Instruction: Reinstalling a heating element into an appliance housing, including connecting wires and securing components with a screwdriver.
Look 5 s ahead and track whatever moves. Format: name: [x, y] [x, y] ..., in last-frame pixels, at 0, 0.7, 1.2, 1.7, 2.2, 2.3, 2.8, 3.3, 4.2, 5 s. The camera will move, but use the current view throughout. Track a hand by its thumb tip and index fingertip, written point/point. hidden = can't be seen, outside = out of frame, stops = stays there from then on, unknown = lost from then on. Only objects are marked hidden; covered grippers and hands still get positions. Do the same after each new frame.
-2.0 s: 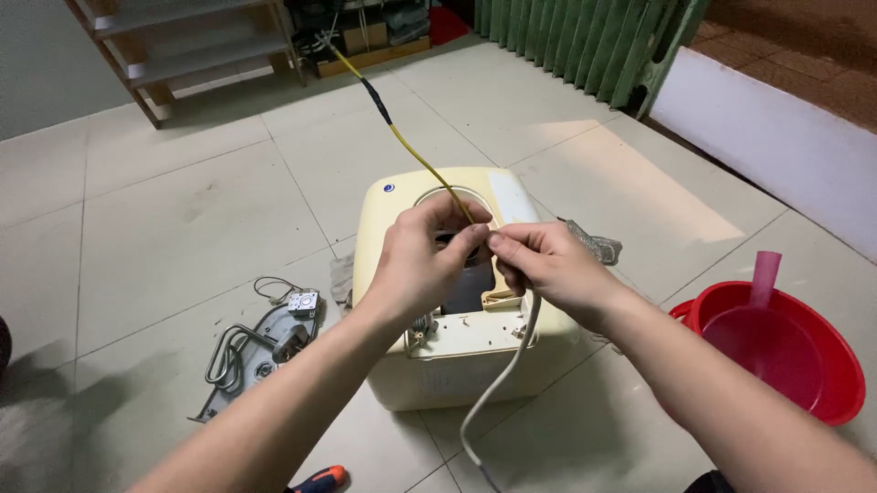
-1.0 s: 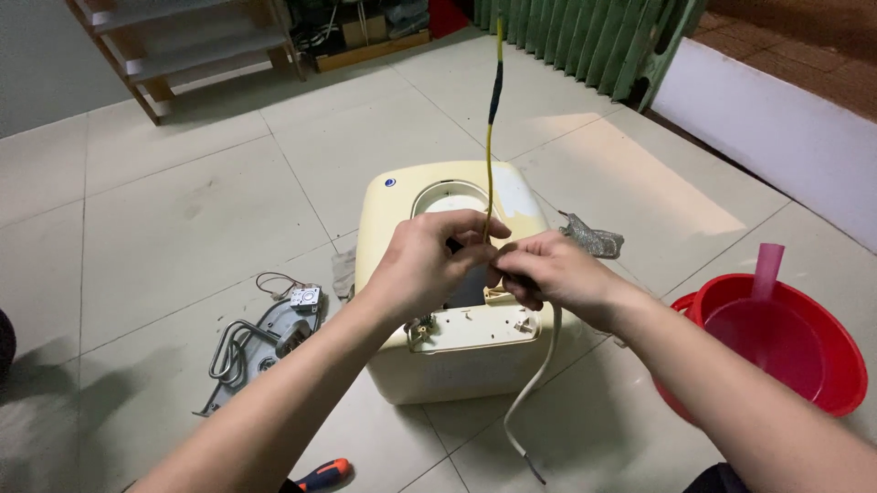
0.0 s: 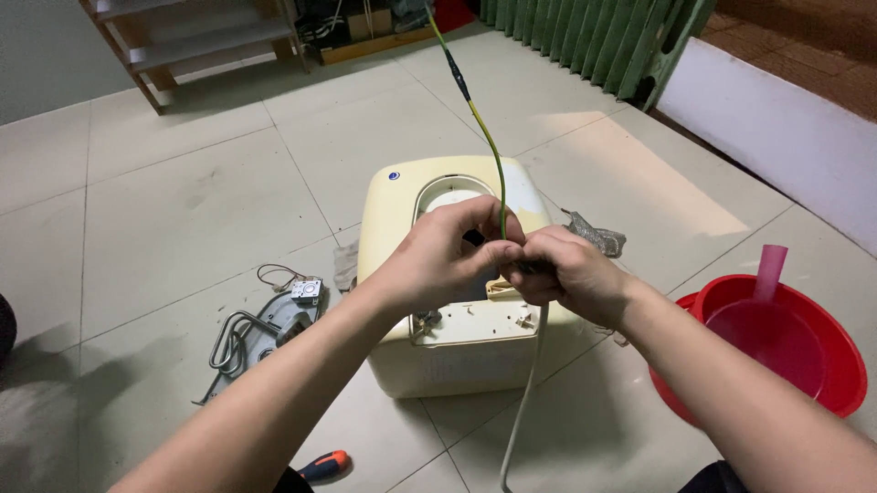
white cable with yellow-green wire: [510, 249] [492, 233] [491, 243] [491, 242] [490, 242] [487, 242] [485, 244] [491, 234] stops
steel wrench: [415, 322] [420, 316] [427, 308] [430, 304] [431, 304] [433, 305] [446, 306] [433, 303] [425, 305] [403, 308]
left hand: [520, 249]/[517, 243] [502, 230]/[497, 222] [486, 211]/[486, 220] [493, 201]/[487, 219] [488, 200]/[482, 221] [488, 199]/[486, 221] [482, 196]/[494, 210] [501, 219]/[497, 224] [506, 232]/[499, 244] [490, 236]/[479, 252]
right hand: [519, 259]/[523, 273] [501, 246]/[482, 251] [487, 256]/[484, 270] [487, 247]/[488, 272] [485, 251]/[487, 277] [484, 252]/[486, 278] [481, 256]/[481, 282] [490, 246]/[483, 265] [493, 244]/[490, 270] [488, 250]/[481, 266]

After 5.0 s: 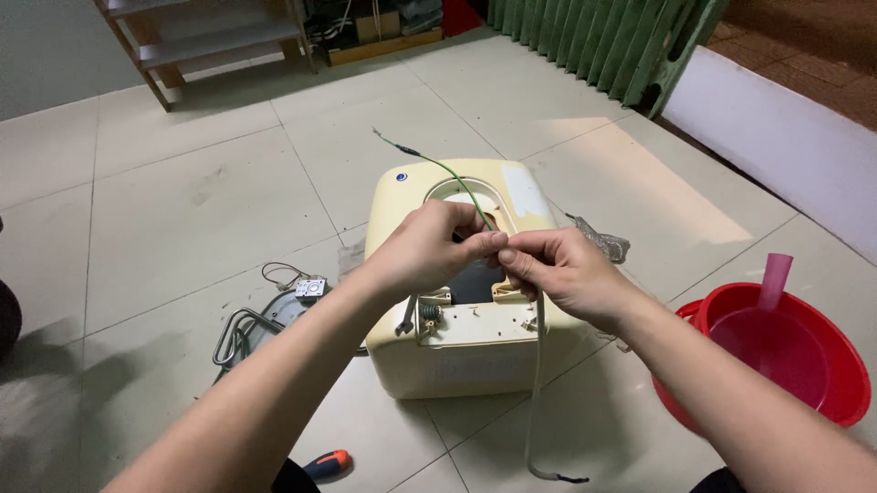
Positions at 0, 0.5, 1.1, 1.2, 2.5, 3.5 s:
left hand: [499, 238]/[488, 254] [495, 237]/[487, 256] [494, 241]/[492, 247] [494, 240]/[493, 247] [492, 243]/[490, 243] [508, 250]/[502, 239]
right hand: [497, 253]/[489, 268] [497, 253]/[489, 268] [505, 246]/[497, 263] [504, 244]/[497, 264] [502, 247]/[512, 278] [506, 246]/[511, 276]

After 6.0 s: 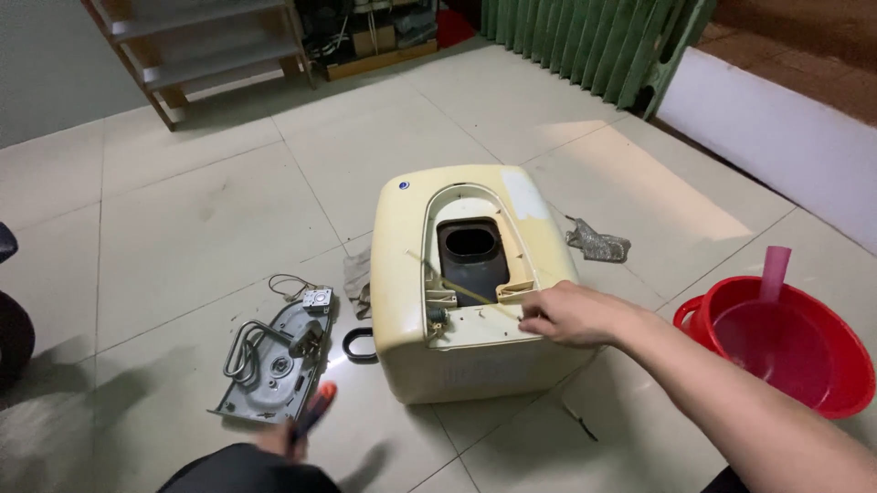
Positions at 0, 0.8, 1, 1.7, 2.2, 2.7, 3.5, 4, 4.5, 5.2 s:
white cable with yellow-green wire: [528, 323] [477, 406] stops
orange and navy screwdriver: hidden [456, 207] [448, 209] [412, 223] [477, 358] [498, 397] [493, 360] [491, 343] [487, 322] [473, 283]
steel wrench: hidden [452, 310] [450, 317] hidden hidden hidden hidden hidden [475, 241] [481, 214]
right hand: [525, 326]/[531, 333] [453, 376]/[440, 358] [460, 366]/[468, 382] [521, 398]/[499, 413] [484, 393]/[510, 413] [483, 343]/[521, 353] [481, 310]/[520, 327] [492, 306]/[508, 326] [495, 286]/[488, 265] [486, 272]/[511, 247]

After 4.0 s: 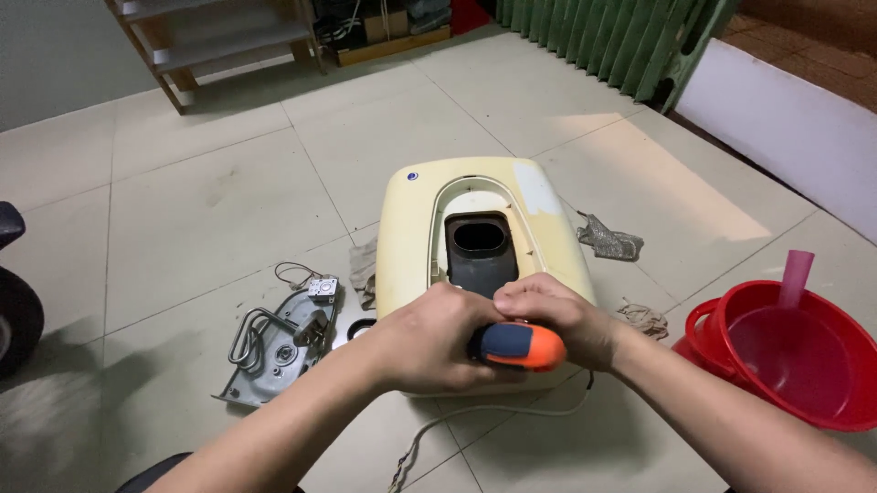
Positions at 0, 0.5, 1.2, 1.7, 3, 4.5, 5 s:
orange and navy screwdriver: [499, 344] [496, 322] [482, 282] [473, 268] [475, 265] [444, 299] [459, 297]
steel wrench: hidden [486, 239] [493, 211] [504, 197] [478, 210] [576, 272] [672, 266]
left hand: [496, 377]/[499, 354] [527, 365]/[527, 325] [537, 315]/[535, 300] [528, 285]/[515, 290] [515, 305]/[498, 300] [441, 291]/[455, 288] [459, 302]/[458, 291]
right hand: [501, 306]/[517, 328] [506, 287]/[499, 264] [496, 272]/[524, 246] [490, 253]/[528, 231] [489, 270]/[516, 242] [570, 250]/[596, 257] [627, 193]/[658, 184]

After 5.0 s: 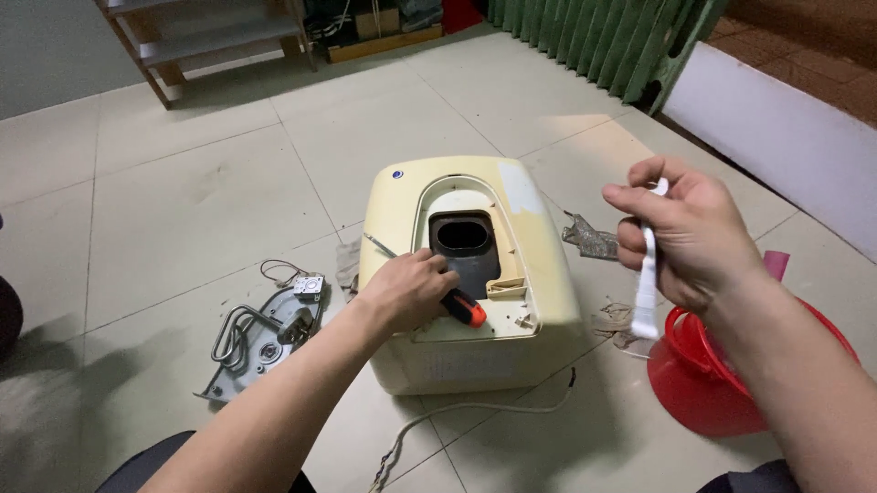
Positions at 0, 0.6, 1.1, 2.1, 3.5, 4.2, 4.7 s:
orange and navy screwdriver: [445, 294] [437, 292] [444, 290] [512, 326] [359, 263] [179, 285] [176, 411]
steel wrench: [648, 263] [582, 266] [528, 205] [494, 252] [500, 259] stops
left hand: [445, 299]/[445, 288] [446, 334]/[465, 308] [438, 329]/[471, 315] [514, 357]/[534, 351] [377, 256]/[397, 235] [186, 288]/[194, 309] [253, 346]/[220, 343]
right hand: [608, 192]/[637, 183] [557, 207]/[546, 223] [533, 206]/[525, 204] [521, 284]/[503, 275] [436, 254]/[434, 177] [494, 240]/[498, 213] [538, 259]/[540, 227]

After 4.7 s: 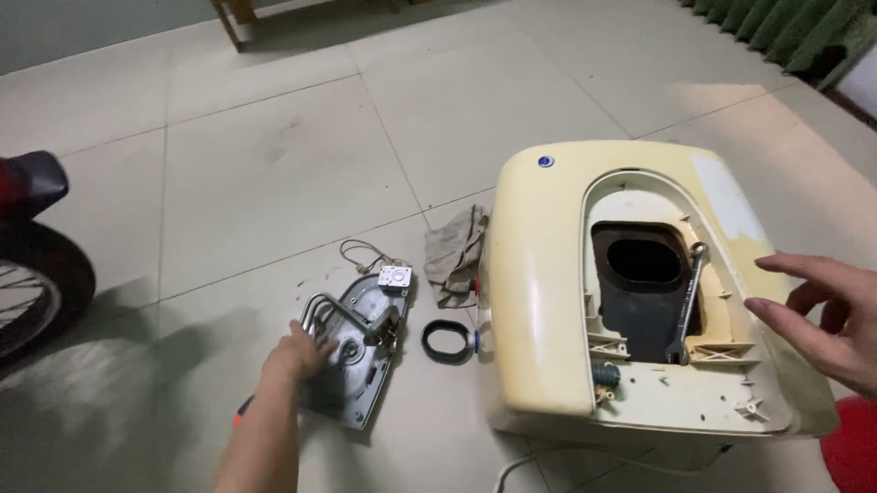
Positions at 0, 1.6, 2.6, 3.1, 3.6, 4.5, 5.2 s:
orange and navy screwdriver: [252, 403] [579, 289] [581, 352] [643, 445] [651, 452] outside outside
coiled metal heating element: [343, 320] [733, 289] [754, 268] [870, 301] outside outside outside
left hand: [332, 337]/[296, 328] [627, 288]/[581, 271] [683, 275]/[609, 260] [823, 356]/[752, 352] [842, 394]/[798, 324] outside outside

